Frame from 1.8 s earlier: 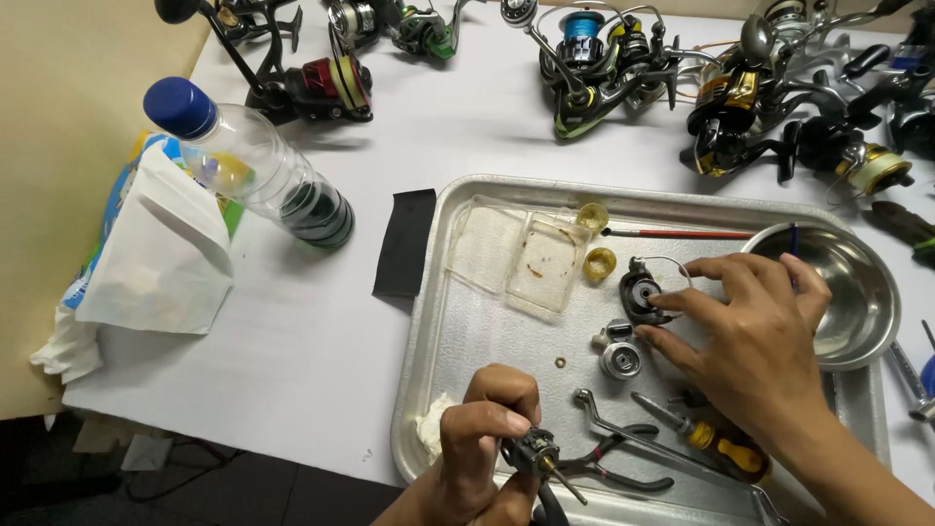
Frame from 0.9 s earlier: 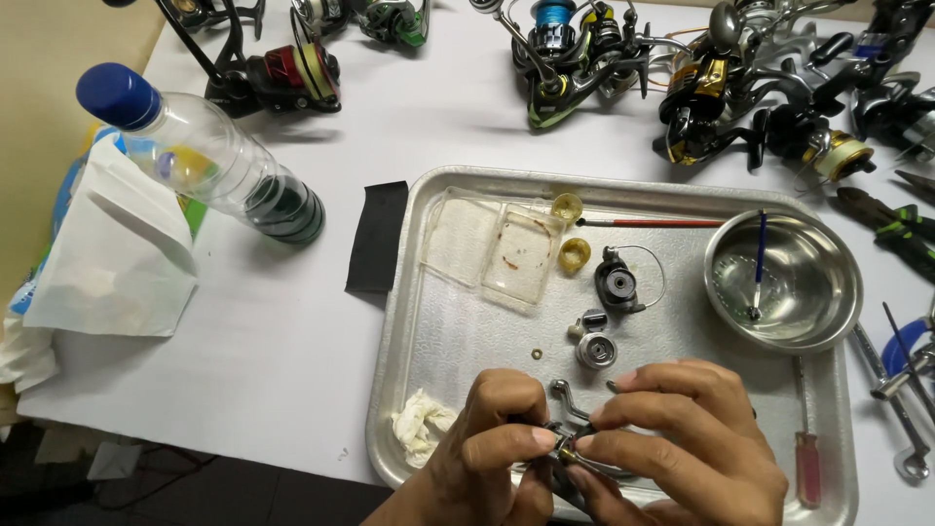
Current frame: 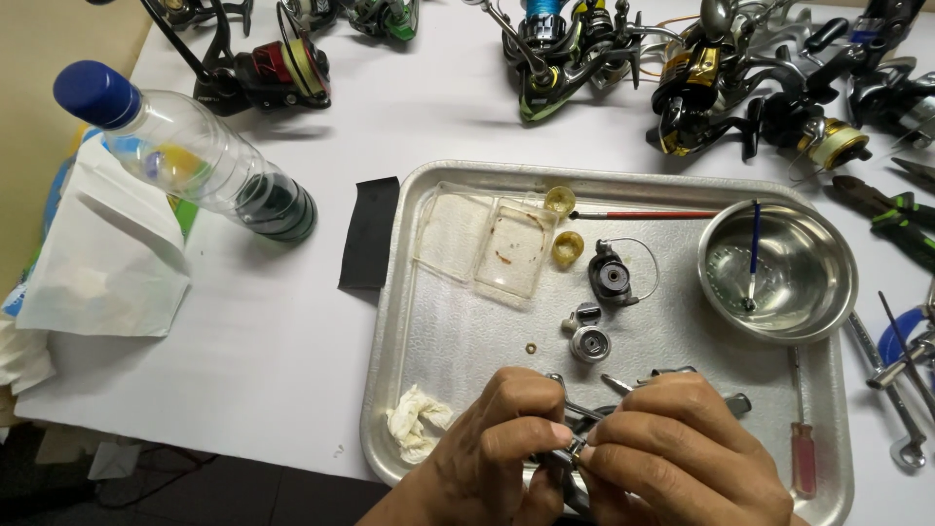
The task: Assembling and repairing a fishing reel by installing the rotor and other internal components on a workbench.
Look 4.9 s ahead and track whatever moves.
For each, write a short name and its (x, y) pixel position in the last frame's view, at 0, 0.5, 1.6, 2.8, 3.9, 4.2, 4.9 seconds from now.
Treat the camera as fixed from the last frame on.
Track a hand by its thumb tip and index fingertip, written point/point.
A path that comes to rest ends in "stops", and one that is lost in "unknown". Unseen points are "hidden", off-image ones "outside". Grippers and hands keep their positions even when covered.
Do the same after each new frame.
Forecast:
dark reel body with shaft: (570, 453) (562, 453) (572, 455) (582, 461) (588, 474) (592, 473) (517, 426)
left hand: (553, 467)/(555, 439) (555, 459)/(545, 431) (556, 468)/(537, 443) (573, 449)/(544, 463) (570, 480)/(541, 480) (573, 478)/(541, 481) (512, 438)/(482, 417)
right hand: (575, 461)/(589, 460) (582, 493)/(617, 438) (580, 510)/(597, 444) (577, 489)/(597, 448) (595, 488)/(599, 470) (590, 493)/(623, 459) (729, 350)/(753, 311)

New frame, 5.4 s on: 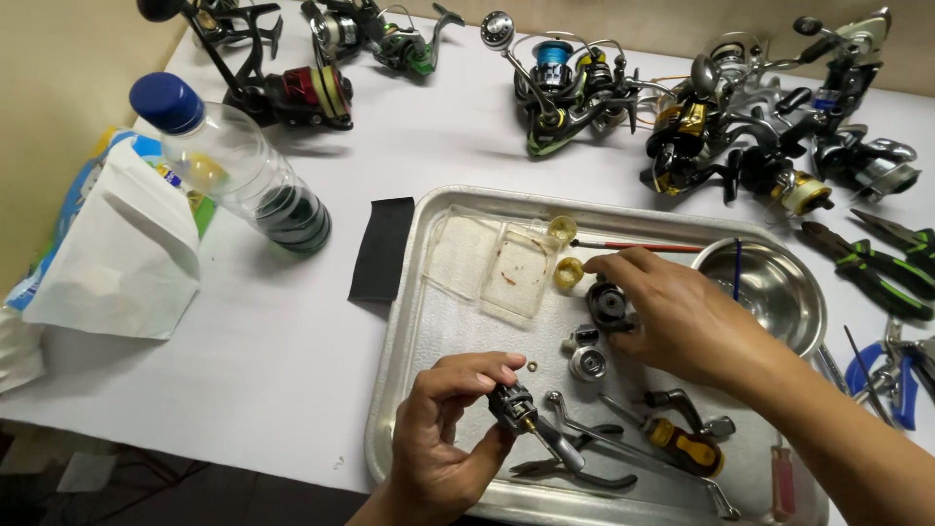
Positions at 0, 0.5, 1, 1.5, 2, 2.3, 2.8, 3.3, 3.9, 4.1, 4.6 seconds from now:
dark reel body with shaft: (516, 408) (537, 398) (562, 413) (562, 407) (563, 410) (563, 411) (561, 408) (549, 405) (551, 411) (550, 416) (539, 423)
black rotor with bail wire: (609, 304) (664, 454) (635, 467) (639, 472) (637, 475) (619, 458) (619, 457) (608, 452) (602, 452) (599, 452) (586, 452)
left hand: (507, 422)/(486, 392) (530, 410)/(510, 376) (557, 428)/(540, 387) (559, 425)/(540, 380) (566, 427)/(542, 383) (564, 433)/(547, 389) (565, 435)/(546, 391) (570, 437)/(529, 388) (568, 450)/(530, 404) (567, 453)/(531, 412) (557, 438)/(513, 429)
right hand: (621, 345)/(589, 266) outside/(705, 426) (627, 518)/(650, 457) (617, 499)/(625, 450) (616, 499)/(619, 448) (607, 498)/(614, 436) (581, 495)/(612, 407) (564, 501)/(607, 391) (535, 524)/(620, 409) outside/(621, 406) outside/(593, 432)

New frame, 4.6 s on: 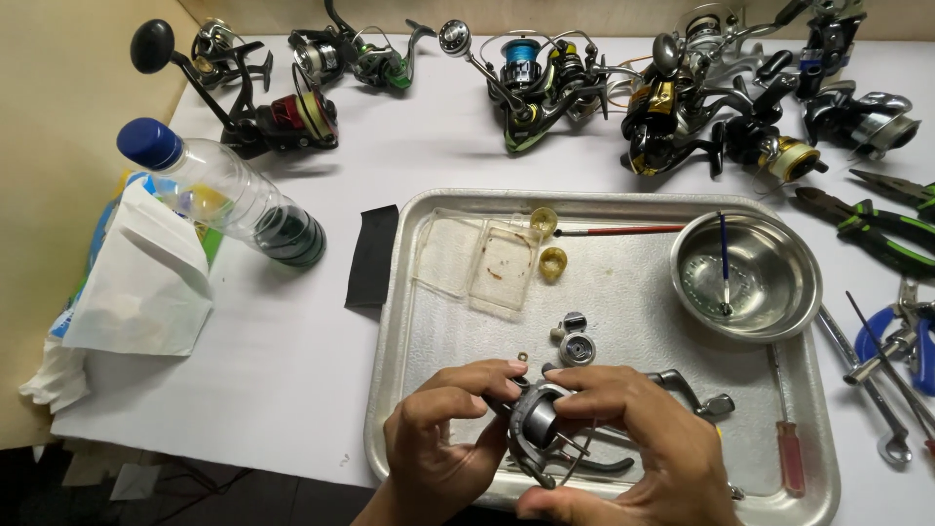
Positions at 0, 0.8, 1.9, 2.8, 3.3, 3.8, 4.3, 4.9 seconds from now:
dark reel body with shaft: (504, 405) (497, 415) (482, 406) (506, 424) (522, 430) (545, 446) (559, 447) (576, 453)
black rotor with bail wire: (539, 427) (539, 434) (463, 393) (488, 379) (509, 382) (552, 410) (566, 410) (577, 406)
left hand: (526, 419)/(475, 411) (518, 444)/(472, 396) (480, 397)/(475, 372) (501, 394)/(497, 361) (521, 398)/(518, 362) (576, 428)/(575, 387) (589, 429)/(588, 385) (605, 430)/(603, 387)
right hand: (521, 507)/(560, 411) (538, 516)/(554, 414) (644, 331)/(631, 325) (533, 361)/(537, 359) (596, 361)/(590, 353) (594, 406)/(593, 403) (602, 414)/(598, 418) (599, 414)/(601, 396)

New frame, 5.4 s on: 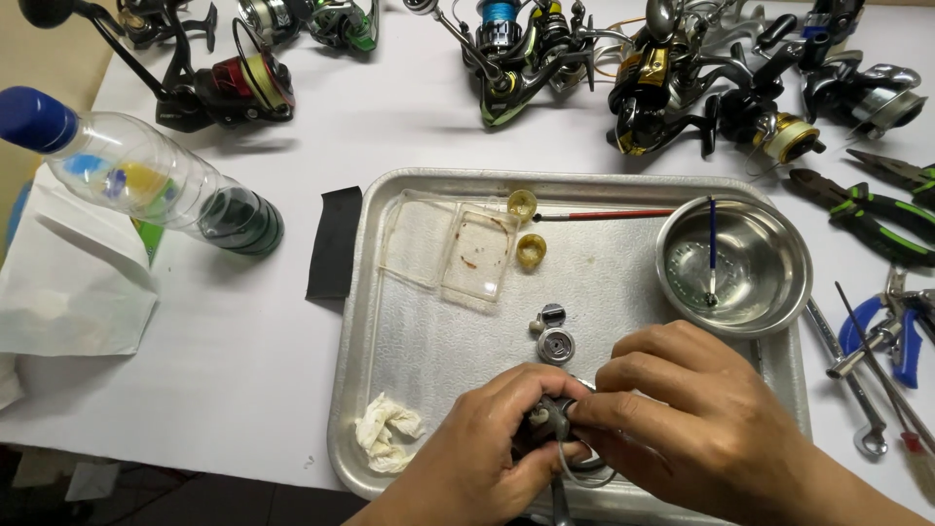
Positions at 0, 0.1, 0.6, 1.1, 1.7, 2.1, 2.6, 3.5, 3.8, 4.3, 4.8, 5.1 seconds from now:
dark reel body with shaft: (555, 482) (556, 482) (563, 488) (566, 493) (565, 486) (567, 488) (570, 480) (570, 470) (552, 475) (506, 472) (429, 467) (441, 479)
black rotor with bail wire: (552, 421) (553, 420) (561, 429) (560, 432) (557, 428) (559, 431) (562, 429) (553, 427) (552, 411) (499, 402) (428, 400) (462, 409)
small brass nut: hidden hidden (583, 424) hidden hidden hidden hidden hidden (555, 408) (497, 400) (430, 396) (465, 407)
silver offset ring wrench: (616, 440) (616, 440) (616, 440) (616, 440) (616, 440) (616, 440) (616, 440) (616, 440) (616, 440) (616, 440) (575, 410) (674, 408)
left hand: (583, 453)/(585, 395) (575, 449)/(583, 395) (553, 460)/(591, 405) (562, 452)/(590, 402) (559, 447)/(585, 399) (567, 442)/(591, 402) (566, 443)/(593, 397) (556, 436)/(582, 396) (574, 433)/(570, 389) (517, 429)/(519, 385) (445, 417)/(445, 379) (476, 435)/(481, 395)
right hand: (576, 426)/(576, 405) (573, 430)/(579, 403) (582, 440)/(595, 413) (591, 433)/(586, 418) (595, 433)/(590, 406) (590, 440)/(585, 418) (597, 433)/(591, 415) (571, 428)/(584, 414) (607, 433)/(607, 401) (659, 407)/(661, 394) (567, 411)/(585, 410) (674, 421)/(657, 406)

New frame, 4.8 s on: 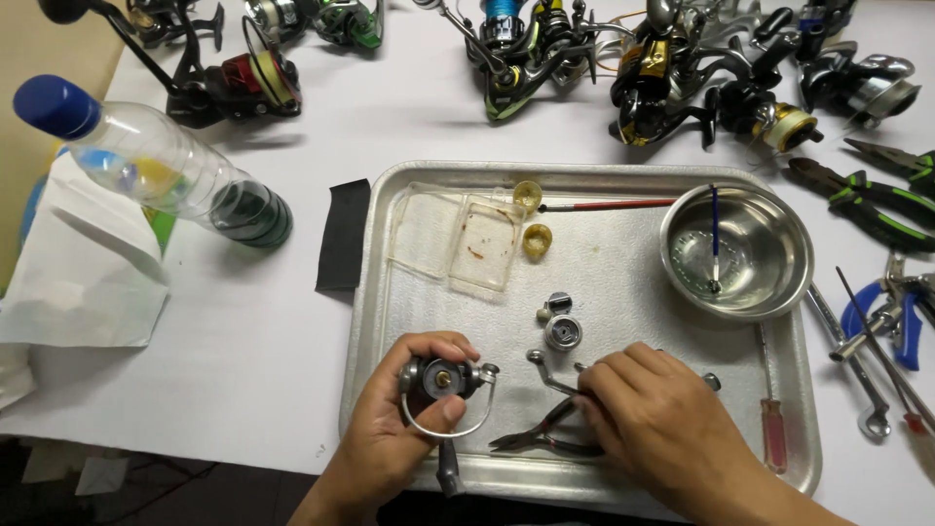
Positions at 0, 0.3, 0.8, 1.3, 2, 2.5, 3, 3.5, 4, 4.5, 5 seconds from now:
dark reel body with shaft: (446, 446) (458, 456) (502, 434) (517, 440) (517, 412) (517, 395) (522, 373) (525, 400) (565, 429) (560, 377) (568, 384)
black rotor with bail wire: (443, 381) (476, 389) (534, 417) (552, 433) (550, 398) (533, 352) (545, 330) (548, 353) (569, 378) (602, 351) (614, 351)
small brass nut: (443, 380) (476, 389) hidden hidden hidden hidden hidden (554, 353) hidden hidden hidden
silver offset ring wrench: (584, 394) (673, 387) (711, 362) (699, 316) (699, 275) (722, 314) (751, 333) (709, 332) (630, 368) (634, 325) (630, 336)
left hand: (460, 398)/(459, 361) (492, 413)/(494, 375) (534, 445)/(561, 407) (562, 463)/(582, 426) (566, 427)/(580, 391) (558, 378)/(565, 337) (569, 355)/(577, 320) (570, 382)/(575, 344) (541, 395)/(583, 321) (564, 393)/(543, 343) (591, 418)/(545, 355)
right hand: (576, 395)/(594, 394) (683, 400)/(666, 386) (629, 417)/(623, 413) (596, 417)/(654, 407) (607, 366)/(648, 370) (618, 351)/(627, 343) (646, 354)/(648, 344) (618, 380)/(616, 349) (560, 410)/(566, 341) (598, 385)/(591, 351) (617, 390)/(606, 337)

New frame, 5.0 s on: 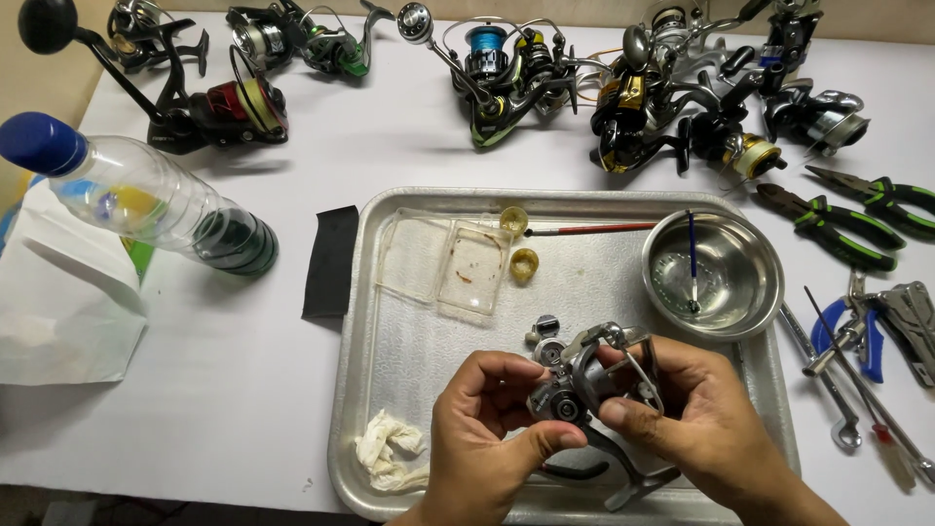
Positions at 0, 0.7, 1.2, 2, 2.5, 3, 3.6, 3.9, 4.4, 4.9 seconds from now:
dark reel body with shaft: (561, 405) (546, 389) (525, 389) (521, 385) (526, 386) (558, 478) (566, 505) (566, 504) (570, 500) (575, 496)
black rotor with bail wire: (603, 371) (594, 377) (556, 402) (554, 400) (552, 413) (560, 431) (574, 438) (574, 446) (573, 451) (573, 440)
silver offset ring wrench: (621, 358) (621, 373) (585, 414) (579, 414) (578, 413) (636, 418) (645, 441) (639, 426) (636, 461) (648, 401)
left hand: (584, 438)/(537, 377) (548, 404)/(538, 363) (528, 404)/(543, 349) (520, 395)/(520, 363) (520, 396)/(549, 353) (538, 407)/(572, 378) (554, 418)/(588, 394) (558, 421)/(589, 401) (556, 425)/(594, 406) (559, 446)/(587, 397)
right hand: (607, 409)/(594, 356) (578, 414)/(594, 367) (541, 416)/(567, 382) (540, 417)/(565, 376) (547, 461)/(561, 370) (607, 433)/(586, 411) (601, 448)/(583, 430) (598, 448)/(594, 424) (606, 446)/(582, 435) (588, 441)/(590, 418)

